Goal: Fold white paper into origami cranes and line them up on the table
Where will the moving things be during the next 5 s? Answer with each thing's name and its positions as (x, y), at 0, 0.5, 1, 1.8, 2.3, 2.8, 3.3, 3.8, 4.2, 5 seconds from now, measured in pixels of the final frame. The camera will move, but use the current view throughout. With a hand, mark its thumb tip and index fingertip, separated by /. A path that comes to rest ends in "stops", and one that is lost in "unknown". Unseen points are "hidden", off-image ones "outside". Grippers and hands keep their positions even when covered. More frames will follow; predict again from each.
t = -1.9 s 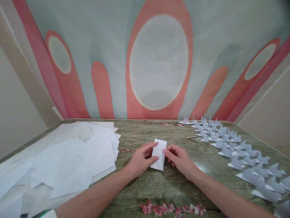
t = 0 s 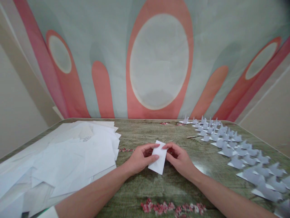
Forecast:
left hand: (160, 158)/(160, 147) (159, 156)/(157, 148) (159, 156)/(159, 149) (158, 156)/(157, 152) (160, 159)/(160, 154) (159, 156)/(159, 157) (157, 150)/(156, 153) (158, 151)/(155, 150) (156, 149)/(153, 147) (156, 150)/(156, 149)
right hand: (164, 153)/(164, 151) (166, 152)/(166, 147) (167, 153)/(165, 151) (166, 154)/(164, 152) (166, 154)/(164, 154) (165, 154)/(165, 157) (166, 153)/(165, 157) (165, 153)/(169, 156) (169, 150)/(167, 157) (165, 155)/(165, 158)

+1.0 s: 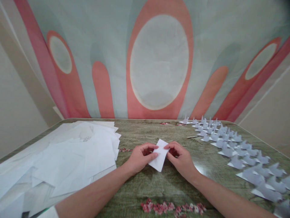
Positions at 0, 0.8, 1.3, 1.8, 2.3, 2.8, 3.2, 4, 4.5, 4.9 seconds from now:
folded white origami paper: (159, 155) (159, 156) (159, 158) (160, 161) (158, 160) (157, 161) (156, 159) (157, 160) (157, 165) (157, 165)
left hand: (159, 156)/(159, 149) (158, 156)/(157, 152) (160, 159)/(160, 154) (159, 156)/(159, 157) (157, 150)/(156, 153) (158, 151)/(155, 150) (156, 149)/(153, 148) (156, 151)/(156, 149) (160, 155)/(158, 159) (160, 155)/(157, 159)
right hand: (167, 153)/(165, 151) (166, 154)/(163, 152) (166, 154)/(164, 154) (165, 154)/(165, 157) (166, 153)/(165, 157) (165, 153)/(169, 156) (169, 150)/(166, 157) (164, 155)/(165, 158) (163, 157)/(165, 162) (162, 159)/(164, 164)

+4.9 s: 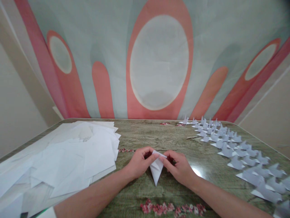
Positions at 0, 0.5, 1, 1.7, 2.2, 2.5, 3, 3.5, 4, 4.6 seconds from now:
folded white origami paper: (157, 165) (158, 165) (160, 153) (160, 154) (160, 153) (161, 153) (160, 155) (161, 160) (157, 155) (159, 146)
left hand: (160, 156)/(157, 160) (159, 156)/(158, 158) (156, 153)/(155, 149) (155, 153)/(157, 153) (155, 154)/(155, 155) (155, 154)/(155, 151) (155, 154)/(155, 155) (157, 156)/(157, 158) (155, 151)/(154, 153) (156, 153)/(156, 143)
right hand: (162, 159)/(164, 164) (161, 157)/(163, 162) (166, 150)/(164, 153) (167, 152)/(165, 154) (167, 153)/(165, 155) (166, 153)/(165, 156) (166, 154)/(165, 156) (163, 157)/(164, 163) (165, 152)/(166, 158) (167, 148)/(168, 152)

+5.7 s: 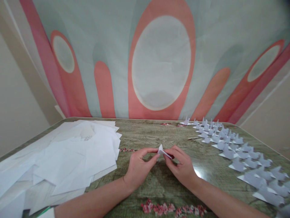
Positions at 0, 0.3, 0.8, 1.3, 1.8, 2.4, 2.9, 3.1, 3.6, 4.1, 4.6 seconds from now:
folded white origami paper: (161, 152) (161, 153) (160, 152) (161, 155) (161, 155) (160, 161) (162, 158) (163, 157) (163, 159) (165, 163) (164, 168)
left hand: (158, 155)/(159, 152) (157, 156)/(159, 153) (158, 155)/(159, 155) (158, 155)/(159, 156) (158, 156)/(159, 156) (160, 158)/(160, 160) (161, 160)/(162, 160) (161, 160)/(163, 159) (160, 157)/(159, 154) (161, 160)/(161, 162) (162, 163)/(159, 171)
right hand: (167, 157)/(163, 155) (167, 158)/(161, 154) (166, 158)/(159, 152) (166, 159)/(160, 154) (166, 159)/(159, 155) (165, 162)/(159, 159) (166, 159)/(160, 157) (165, 157)/(160, 156) (165, 156)/(162, 161) (165, 154)/(162, 156) (162, 158)/(162, 162)

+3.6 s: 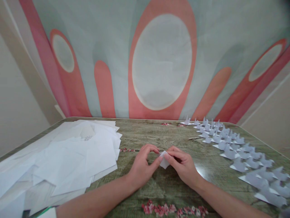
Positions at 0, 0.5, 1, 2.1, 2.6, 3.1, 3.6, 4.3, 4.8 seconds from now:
folded white origami paper: (164, 160) (166, 164) (165, 169) (164, 164) (165, 165) (161, 157) stops
left hand: (160, 158)/(159, 154) (162, 160)/(162, 163) (163, 163)/(160, 171) (166, 172)/(162, 175) (164, 159)/(159, 172) (158, 153)/(159, 164) (158, 153)/(156, 160) (161, 166)/(163, 160) (159, 164)/(161, 164)
right hand: (166, 157)/(163, 161) (166, 155)/(163, 156) (163, 158)/(162, 163) (164, 155)/(165, 159) (165, 154)/(165, 158) (165, 153)/(166, 164) (167, 154)/(166, 149) (167, 156)/(164, 156) (169, 163)/(164, 159)

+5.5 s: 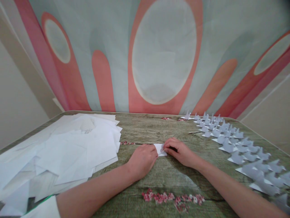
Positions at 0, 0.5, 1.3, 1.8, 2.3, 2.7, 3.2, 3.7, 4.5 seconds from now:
left hand: (157, 157)/(157, 158) (155, 162)/(160, 158) (159, 166)/(160, 158) (160, 169)/(159, 158) (160, 169)/(160, 158) (160, 168)/(159, 159) (161, 168)/(160, 157) (162, 167)/(161, 155) (160, 169)/(157, 159)
right hand: (165, 150)/(164, 153) (163, 148)/(164, 151) (164, 148)/(165, 151) (164, 148)/(164, 150) (165, 148)/(164, 150) (165, 148)/(164, 148) (164, 148)/(164, 149) (172, 151)/(162, 149) (171, 155)/(165, 153)

